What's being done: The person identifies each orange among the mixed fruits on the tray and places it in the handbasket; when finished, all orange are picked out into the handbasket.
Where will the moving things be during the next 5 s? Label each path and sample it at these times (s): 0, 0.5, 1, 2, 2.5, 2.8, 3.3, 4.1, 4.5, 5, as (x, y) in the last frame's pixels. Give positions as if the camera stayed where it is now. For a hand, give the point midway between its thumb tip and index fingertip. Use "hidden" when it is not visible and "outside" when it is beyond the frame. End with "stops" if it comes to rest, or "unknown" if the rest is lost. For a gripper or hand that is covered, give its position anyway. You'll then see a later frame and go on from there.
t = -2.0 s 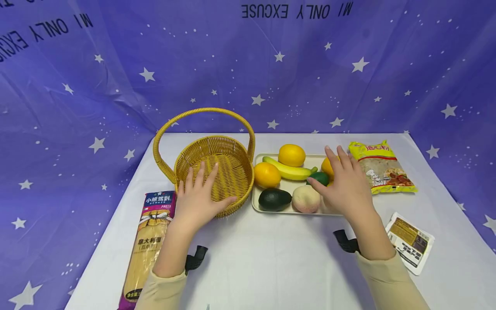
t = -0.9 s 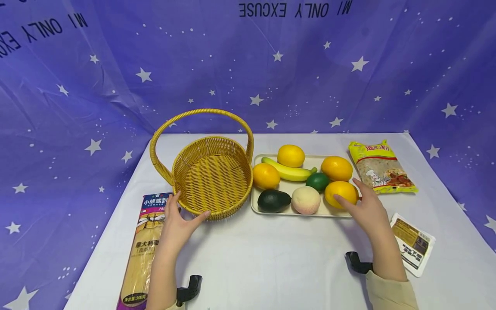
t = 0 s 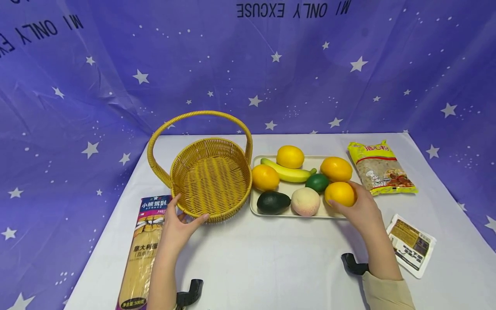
orange: (339, 195) (342, 193) (324, 181) (239, 180) (212, 193) (210, 196) stops
right hand: (340, 191) (343, 188) (325, 177) (235, 179) (208, 192) (204, 196) (205, 199) (206, 196) (217, 182) (251, 159)

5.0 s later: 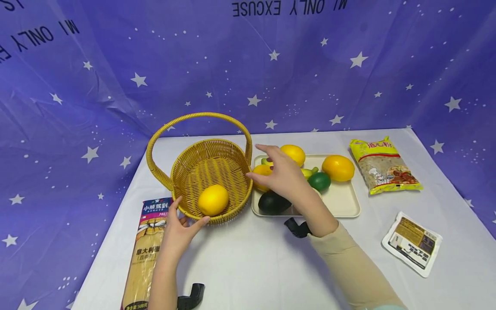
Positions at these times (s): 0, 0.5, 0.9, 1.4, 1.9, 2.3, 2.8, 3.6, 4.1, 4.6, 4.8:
orange: (338, 168) (338, 168) (338, 168) (338, 168) (339, 168) (337, 168) (338, 167) (327, 158) (294, 159) (265, 167) (254, 168)
right hand: (250, 160) (312, 142) (343, 145) (352, 156) (346, 160) (340, 161) (340, 162) (331, 152) (296, 157) (265, 162) (252, 165)

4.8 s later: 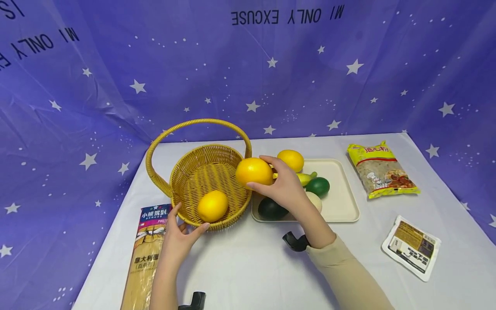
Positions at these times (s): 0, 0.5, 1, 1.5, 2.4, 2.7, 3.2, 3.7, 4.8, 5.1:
orange: (254, 173) (229, 177) (223, 175) (218, 176) (217, 179) stops
right hand: (252, 170) (227, 174) (219, 172) (215, 172) (213, 176) (213, 176) (214, 175) (220, 170) (270, 166) (267, 172)

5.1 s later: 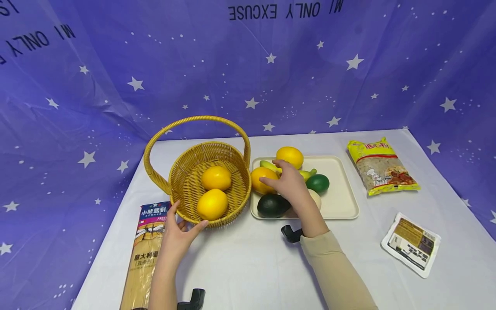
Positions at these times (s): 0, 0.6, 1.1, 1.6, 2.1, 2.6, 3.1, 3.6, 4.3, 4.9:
orange: (264, 180) (262, 180) (263, 178) (266, 170) (248, 172) (229, 181) (225, 181) (227, 183) (230, 188) (231, 191)
right hand: (265, 170) (261, 175) (262, 174) (266, 165) (247, 170) (227, 179) (224, 181) (226, 183) (229, 182) (263, 146)

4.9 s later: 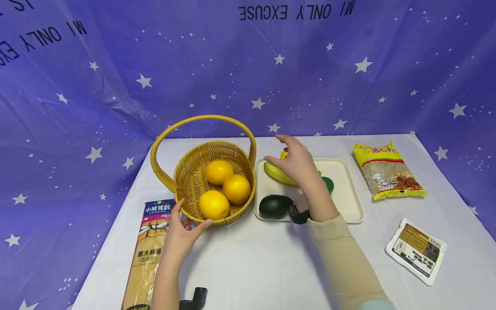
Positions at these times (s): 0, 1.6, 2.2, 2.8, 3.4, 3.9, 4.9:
orange: (284, 155) (290, 162) (284, 162) (274, 163) (230, 183) (203, 181) (193, 179)
right hand: (270, 146) (289, 158) unknown

